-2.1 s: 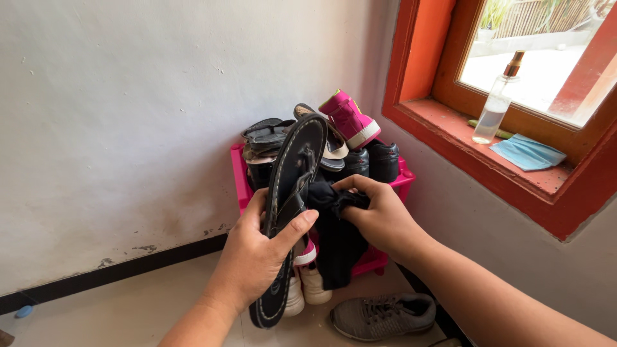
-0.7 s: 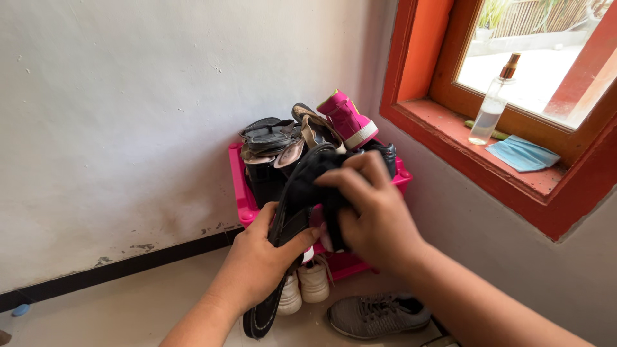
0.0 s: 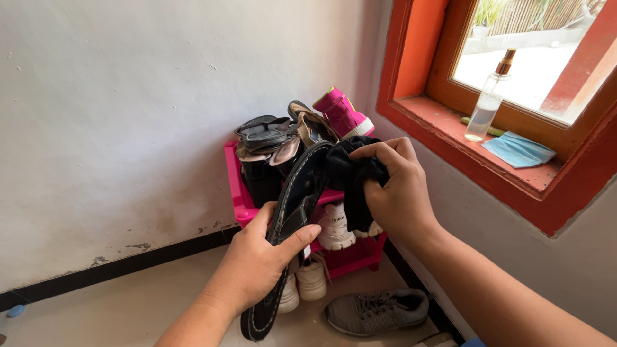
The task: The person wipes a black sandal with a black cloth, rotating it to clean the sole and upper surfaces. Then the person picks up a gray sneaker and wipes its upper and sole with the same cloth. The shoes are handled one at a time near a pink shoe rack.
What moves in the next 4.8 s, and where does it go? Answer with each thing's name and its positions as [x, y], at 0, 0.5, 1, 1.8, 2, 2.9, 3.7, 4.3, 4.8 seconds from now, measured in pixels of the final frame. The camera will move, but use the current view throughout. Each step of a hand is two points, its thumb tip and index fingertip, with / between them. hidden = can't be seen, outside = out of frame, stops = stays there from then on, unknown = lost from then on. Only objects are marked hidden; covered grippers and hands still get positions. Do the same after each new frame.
black cloth: [356, 179] [355, 178] [345, 195] [328, 194] [317, 189] [345, 207] [336, 182] [346, 180] [347, 195]
left hand: [317, 225]/[293, 225] [314, 222]/[302, 222] [311, 224]/[295, 227] [320, 229]/[297, 211] [315, 235]/[291, 216] [312, 213]/[302, 213] [323, 232]/[294, 214] [322, 225]/[298, 212] [320, 221]/[294, 207]
right hand: [371, 178]/[354, 155] [376, 176]/[359, 151] [356, 183]/[350, 166] [351, 205]/[328, 180] [342, 222]/[313, 199] [358, 197]/[346, 177] [359, 192]/[337, 168] [366, 178]/[351, 155] [360, 192]/[349, 174]

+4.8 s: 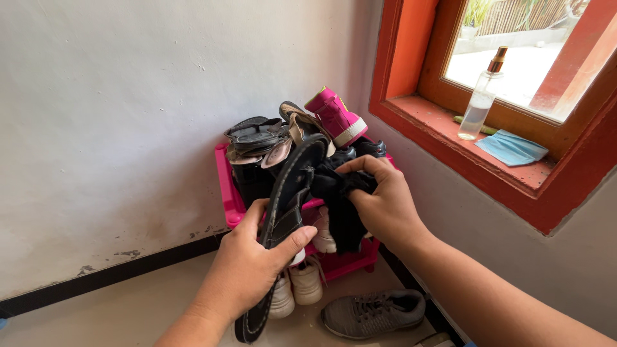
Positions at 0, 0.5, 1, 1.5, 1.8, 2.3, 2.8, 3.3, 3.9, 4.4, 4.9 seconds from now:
black thong sandal with white stitching: [284, 222] [282, 232] [283, 233] [284, 228] [279, 211] [282, 213] [228, 178] [179, 176] [186, 179] [235, 185] [190, 181]
black cloth: [340, 198] [324, 191] [325, 186] [336, 183] [330, 224] [343, 185] [309, 223] [285, 267] [288, 266] [297, 251] [285, 271]
left hand: [314, 225]/[287, 211] [313, 236]/[286, 218] [314, 244]/[286, 218] [317, 238]/[289, 210] [308, 223]/[286, 208] [307, 210]/[291, 210] [238, 183]/[241, 184] [200, 176]/[187, 176] [204, 177]/[194, 178] [250, 189]/[245, 190] [206, 179]/[203, 184]
right hand: [353, 194]/[342, 176] [347, 202]/[324, 178] [352, 199]/[325, 175] [357, 183]/[339, 159] [331, 212]/[324, 194] [362, 175]/[355, 149] [324, 217]/[305, 188] [301, 270]/[273, 249] [304, 276]/[276, 253] [306, 243]/[284, 216] [297, 268]/[269, 245]

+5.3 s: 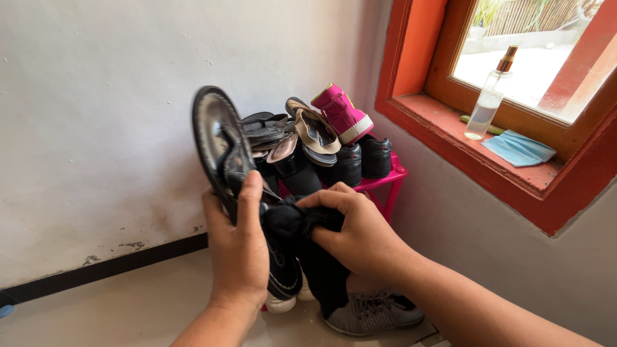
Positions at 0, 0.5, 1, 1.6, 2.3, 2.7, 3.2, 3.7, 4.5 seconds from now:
black thong sandal with white stitching: [235, 178] [194, 170] [198, 173] [206, 173] [224, 173] [226, 179] [245, 176] [237, 175] [257, 181]
black cloth: [308, 243] [327, 244] [319, 265] [298, 257] [301, 261] [305, 223] [293, 236] [295, 245] [307, 257]
left hand: [250, 177]/[249, 180] [210, 167]/[203, 169] [216, 169]/[205, 168] [221, 171]/[220, 170] [242, 176]/[236, 176] [239, 176]/[237, 177] [256, 177]/[255, 179] [250, 173]/[247, 179] [273, 183]/[262, 179]
right hand: [316, 234]/[300, 210] [333, 232]/[313, 211] [329, 260]/[303, 243] [321, 262]/[290, 244] [321, 263]/[290, 245] [321, 224]/[299, 198] [293, 244]/[286, 183] [305, 250]/[284, 207] [315, 251]/[287, 217]

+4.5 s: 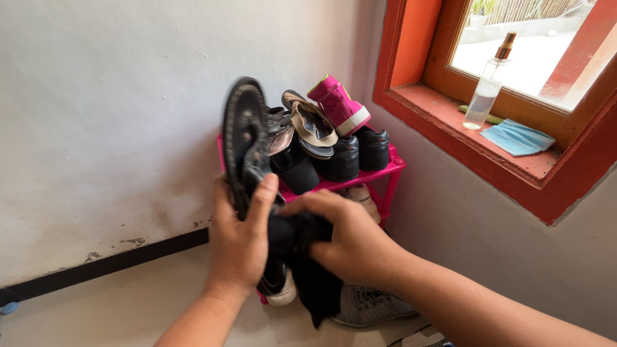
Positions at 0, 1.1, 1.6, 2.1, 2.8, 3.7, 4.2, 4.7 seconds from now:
black thong sandal with white stitching: [253, 176] [211, 167] [263, 176] [207, 168] [209, 167] [210, 170] [236, 175] [223, 175]
black cloth: [305, 253] [303, 270] [306, 238] [296, 269] [304, 266] [306, 266] [318, 275] [306, 263]
left hand: [268, 178]/[258, 175] [226, 166]/[221, 168] [277, 181]/[269, 180] [223, 166]/[215, 167] [225, 165]/[220, 167] [225, 169]/[222, 173] [253, 174]/[246, 177] [240, 173]/[236, 175]
right hand: [312, 246]/[283, 213] [312, 268]/[279, 237] [313, 233]/[291, 190] [308, 272]/[268, 242] [322, 267]/[278, 244] [315, 260]/[282, 233] [331, 270]/[289, 252] [314, 259]/[284, 232]

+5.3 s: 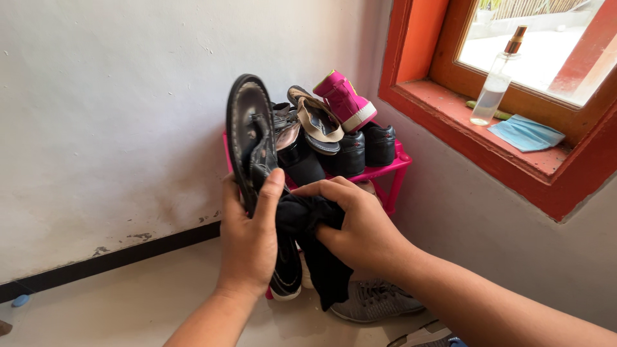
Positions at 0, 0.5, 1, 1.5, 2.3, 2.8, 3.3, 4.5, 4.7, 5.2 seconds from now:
black thong sandal with white stitching: [259, 173] [231, 169] [239, 169] [253, 174] [242, 167] [234, 166] [219, 163] [274, 177] [275, 179] [281, 188]
black cloth: [309, 237] [306, 261] [302, 262] [302, 240] [305, 260] [306, 259] [314, 263] [316, 231] [319, 238] [354, 219]
left hand: [273, 176]/[269, 179] [248, 166]/[243, 172] [250, 168]/[252, 172] [240, 175]/[248, 158] [231, 173]/[226, 151] [221, 171]/[217, 149] [201, 168]/[210, 150] [258, 176]/[273, 160] [260, 177]/[272, 163] [268, 178]/[279, 163]
right hand: [323, 232]/[297, 194] [321, 258]/[282, 230] [314, 265]/[276, 235] [312, 240]/[283, 206] [314, 263]/[280, 232] [308, 249]/[282, 231] [319, 253]/[294, 241] [314, 199]/[308, 182] [315, 210]/[308, 191] [355, 204]/[339, 186]

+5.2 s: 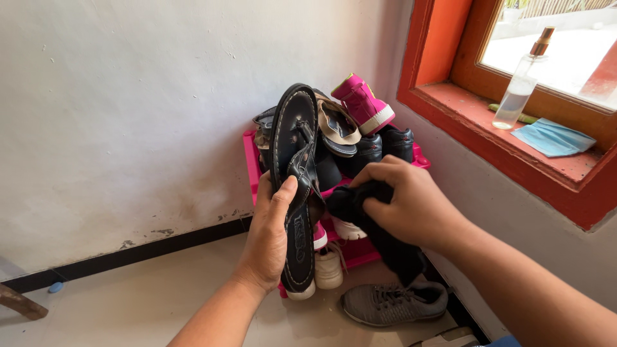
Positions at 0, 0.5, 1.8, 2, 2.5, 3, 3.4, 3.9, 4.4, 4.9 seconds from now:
black thong sandal with white stitching: [300, 188] [319, 195] [292, 188] [292, 183] [305, 200] [315, 217] [304, 210] [332, 195] [327, 181] [318, 159]
black cloth: [371, 220] [383, 243] [380, 203] [350, 224] [355, 154] [346, 175] [335, 184] [406, 143] [387, 173] [344, 203]
left hand: [288, 177]/[298, 164] [330, 204]/[326, 181] [308, 192]/[296, 181] [309, 191]/[288, 176] [318, 208]/[305, 188] [330, 226]/[324, 205] [326, 217]/[319, 202] [344, 201]/[337, 193] [321, 168]/[331, 160] [305, 158]/[317, 150]
right hand: [373, 205]/[357, 187] [369, 226]/[333, 172] [376, 187]/[364, 164] [349, 206]/[341, 180] [381, 182]/[358, 164] [361, 190]/[344, 174] [354, 204]/[322, 193] [418, 145]/[412, 114] [392, 171]/[379, 146] [350, 192]/[337, 164]

